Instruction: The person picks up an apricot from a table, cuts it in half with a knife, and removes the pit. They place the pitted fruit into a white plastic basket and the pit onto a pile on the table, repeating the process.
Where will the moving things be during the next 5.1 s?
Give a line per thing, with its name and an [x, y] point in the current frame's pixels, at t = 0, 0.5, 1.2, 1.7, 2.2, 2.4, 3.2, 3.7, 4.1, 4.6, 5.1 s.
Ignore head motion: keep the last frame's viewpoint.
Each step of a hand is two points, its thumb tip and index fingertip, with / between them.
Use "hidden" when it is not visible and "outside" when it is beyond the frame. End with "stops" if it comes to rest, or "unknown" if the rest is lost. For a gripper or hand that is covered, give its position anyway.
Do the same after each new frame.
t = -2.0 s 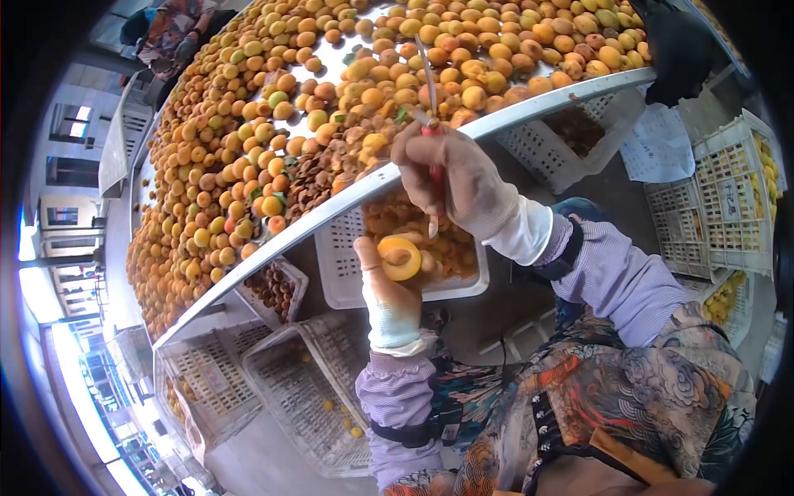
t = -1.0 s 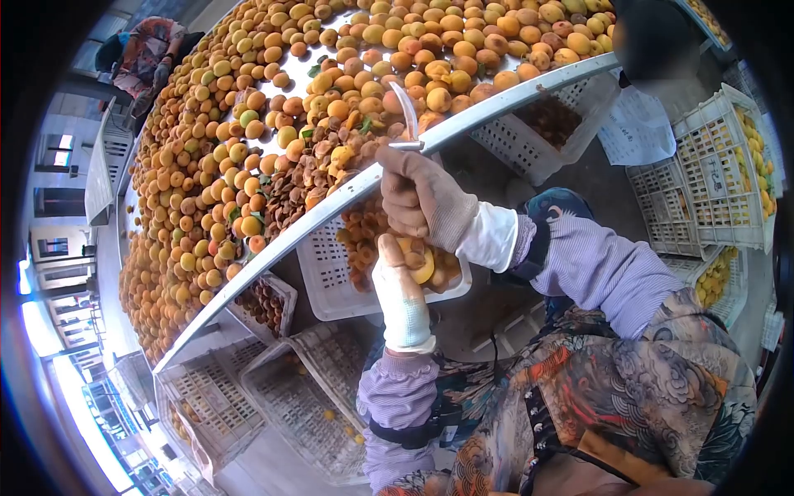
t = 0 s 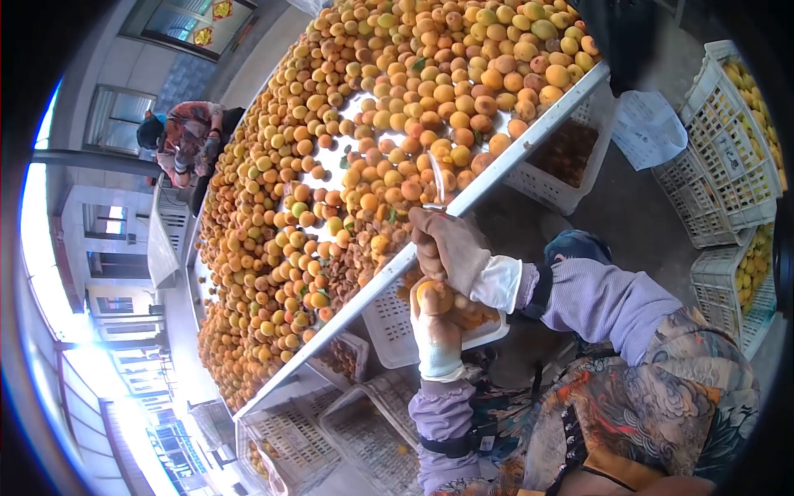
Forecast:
red-handled knife: [439, 208] [466, 170] [426, 229] [435, 229] [412, 191] [405, 187] [401, 207] [394, 233] [394, 242] [393, 224] [402, 236]
yellow apricot half: [432, 295] [329, 246] [373, 294] hidden hidden hidden hidden hidden hidden hidden hidden
greenish apricot: hidden hidden hidden [301, 229] [301, 229] [304, 218] [335, 334] hidden hidden hidden hidden
left hand: [425, 289]/[436, 279] [336, 223]/[338, 228] [380, 284]/[375, 281] [310, 251]/[298, 248] [303, 204]/[286, 203] [308, 206]/[290, 204] [301, 314]/[312, 302] [360, 424]/[354, 420] [282, 323]/[273, 319] [285, 262]/[277, 264] [289, 262]/[279, 263]
right hand: [417, 210]/[429, 236] [441, 173]/[450, 197] [424, 248]/[428, 248] [427, 242]/[428, 259] [402, 201]/[405, 221] [395, 196]/[398, 214] [394, 220]/[396, 233] [387, 248]/[392, 256] [385, 257]/[389, 261] [382, 236]/[391, 246] [394, 246]/[398, 259]

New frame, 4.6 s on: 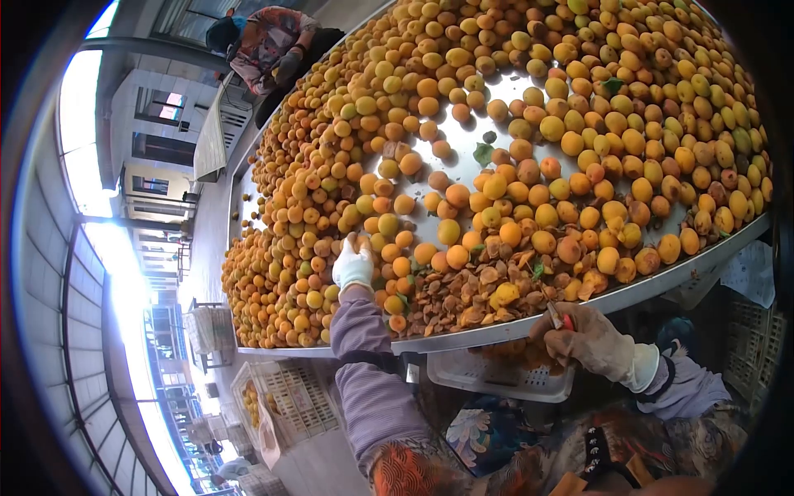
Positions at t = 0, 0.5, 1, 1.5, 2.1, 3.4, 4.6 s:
red-handled knife: [558, 317] [565, 343] [559, 387] [550, 410] [542, 402] [533, 398] [538, 396]
yellow-orange apricot: [361, 246] [354, 245] [403, 301] [505, 370] [509, 370] [524, 368] [525, 367]
left hand: [363, 240]/[350, 235] [368, 243]/[353, 237] [391, 318]/[385, 285] [502, 395]/[492, 348] [505, 393]/[499, 347] [509, 381]/[524, 350] [512, 373]/[529, 355]
right hand: [548, 338]/[538, 333] [557, 360]/[543, 358] [555, 405]/[541, 401] [552, 427]/[538, 430] [544, 415]/[534, 425] [535, 410]/[530, 414] [534, 404]/[538, 417]

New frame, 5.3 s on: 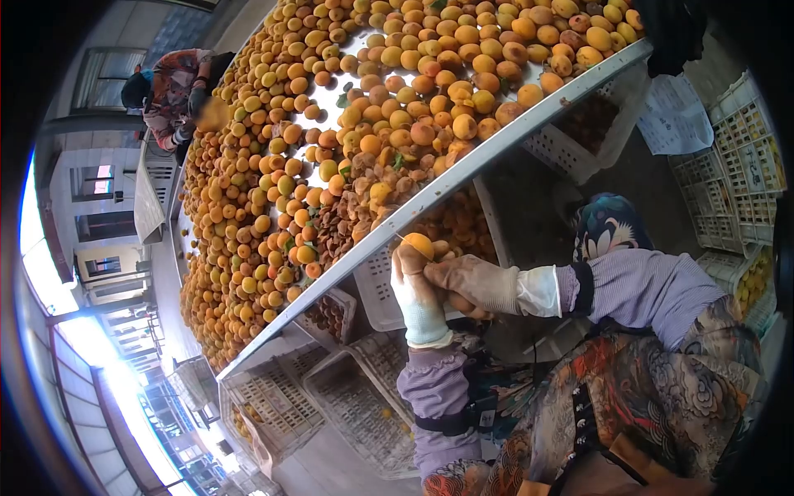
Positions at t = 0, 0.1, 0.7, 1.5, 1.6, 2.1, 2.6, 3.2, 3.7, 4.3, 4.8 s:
red-handled knife: [431, 264] [430, 264] [422, 276] [424, 215] [425, 217] [415, 215] [413, 210] [434, 213] [446, 184] [474, 139] [462, 147]
yellow-orange apricot: [417, 248] [418, 250] [415, 257] [426, 262] [423, 263] [406, 271] [384, 294] [457, 286] [456, 285] [425, 274] [336, 367]
left hand: [395, 250]/[420, 237] [396, 251]/[421, 238] [386, 261]/[426, 247] [447, 268]/[415, 241] [436, 266]/[411, 244] [381, 269]/[411, 256] [344, 293]/[387, 268] [418, 260]/[451, 255] [419, 261]/[456, 265] [415, 266]/[432, 251] [325, 359]/[333, 353]
right hand: [425, 266]/[449, 299] [427, 262]/[448, 298] [422, 277]/[443, 304] [413, 244]/[410, 236] [411, 239]/[411, 237] [402, 240]/[402, 246] [403, 230]/[411, 238] [416, 253]/[429, 269] [422, 189]/[447, 226] [442, 147]/[451, 184] [437, 158]/[454, 192]

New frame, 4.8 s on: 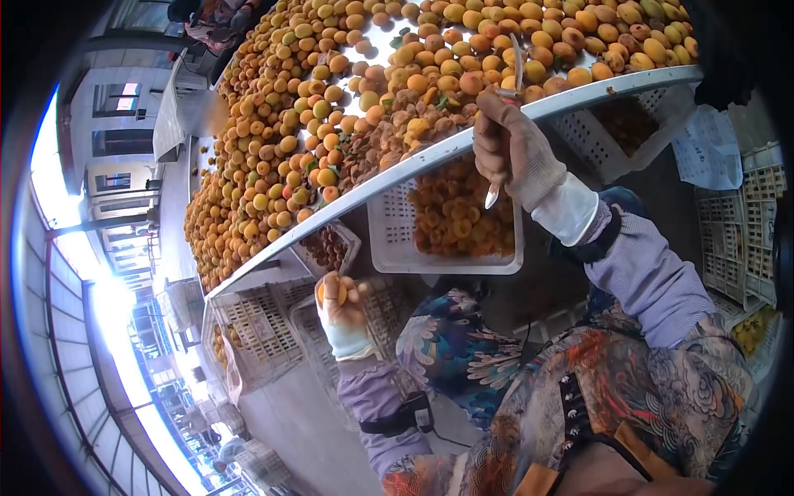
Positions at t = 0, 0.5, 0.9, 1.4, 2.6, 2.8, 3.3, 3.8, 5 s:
red-handled knife: [512, 94] [517, 96] [529, 99] [532, 101] [488, 90] [493, 81] [487, 82] [485, 132] [452, 190]
yellow-orange apricot: [333, 291] [332, 303] [334, 183] [376, 186] hidden hidden hidden hidden hidden
deep orange apricot: [334, 94] [334, 94] [334, 94] [334, 94] [334, 94] [339, 7] [328, 7] [343, 43] [416, 158]
left hand: [325, 280]/[333, 277] [324, 291]/[332, 291] [335, 162]/[342, 170] [395, 176]/[393, 178] [340, 66]/[324, 57] [344, 59]/[329, 52] [329, 59]/[315, 59] [336, 101]/[342, 89] [397, 185]/[416, 153]
right hand: [487, 98]/[496, 133] [490, 99]/[498, 130] [502, 96]/[511, 125] [514, 108]/[517, 132] [484, 90]/[472, 116] [488, 82]/[474, 104] [495, 77]/[475, 100] [482, 132]/[472, 157] [460, 186]/[453, 230]

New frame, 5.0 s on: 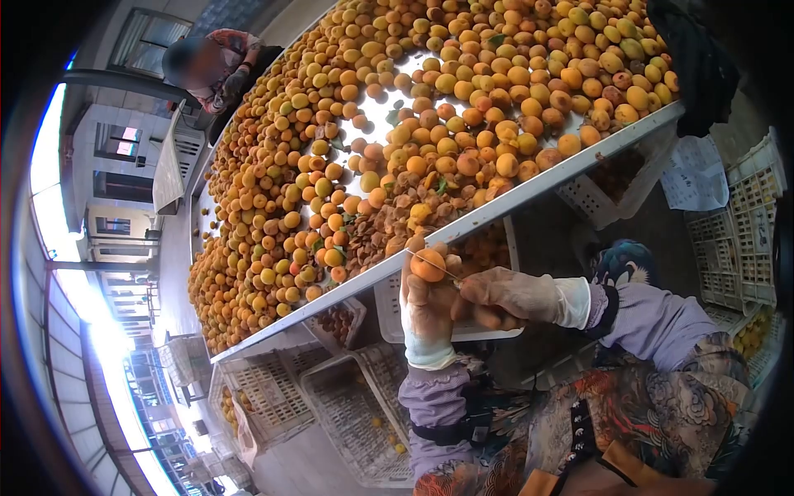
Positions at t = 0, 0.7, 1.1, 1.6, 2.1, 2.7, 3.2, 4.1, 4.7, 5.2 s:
red-handled knife: [459, 284] [450, 290] [445, 292] [447, 285] [450, 285] [450, 292] [452, 289] [441, 298] [441, 301] [453, 240]
deep orange apricot: [428, 265] [423, 273] [421, 276] [427, 274] [432, 273] [436, 276] [437, 273] [427, 280] [424, 285] [443, 289]
left hand: [409, 283]/[422, 244] [408, 285]/[427, 256] [399, 284]/[423, 261] [416, 283]/[429, 260] [421, 283]/[437, 261] [417, 278]/[448, 266] [419, 275]/[443, 264] [402, 282]/[432, 266] [394, 288]/[425, 274] [426, 292]/[435, 275]
right hand: [467, 284]/[462, 317] [453, 291]/[469, 320] [451, 294]/[463, 320] [451, 289]/[467, 319] [454, 287]/[467, 318] [453, 293]/[462, 323] [455, 291]/[464, 318] [446, 301]/[453, 327] [449, 318]/[454, 335] [441, 259]/[450, 257]

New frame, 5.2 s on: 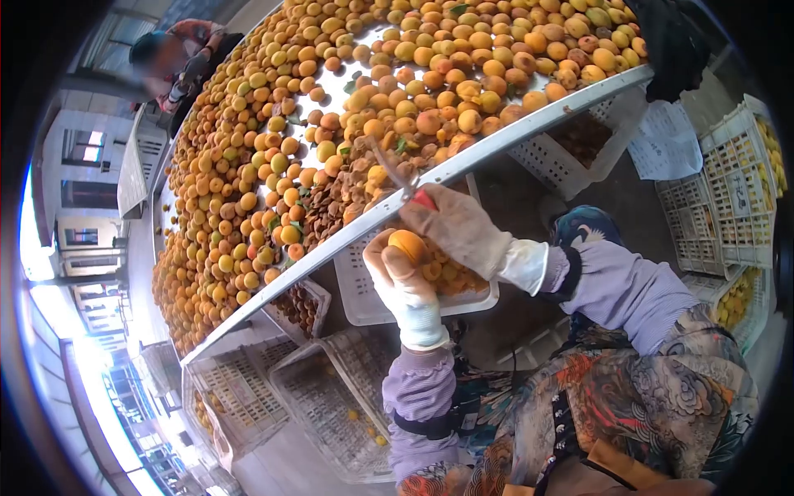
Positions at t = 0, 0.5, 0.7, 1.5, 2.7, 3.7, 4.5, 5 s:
red-handled knife: [414, 193] [395, 218] [390, 233] [390, 222] [412, 261] [410, 266] [411, 255] [414, 259]
deep orange apricot: [406, 248] [403, 250] [401, 263] hidden [371, 253] [377, 254] [386, 244] [394, 244]
left hand: [386, 249]/[396, 235] [380, 248]/[401, 226] [379, 252]/[401, 231] [386, 249]/[397, 229] [345, 265]/[368, 237] [350, 263]/[374, 245] [381, 253]/[380, 229] [384, 245]/[393, 232]
right hand: [402, 213]/[412, 215] [393, 232]/[400, 228] [393, 247]/[402, 237] [390, 238]/[395, 235] [416, 267]/[415, 283] [414, 278]/[431, 287] [414, 257]/[420, 280] [416, 261]/[427, 285]

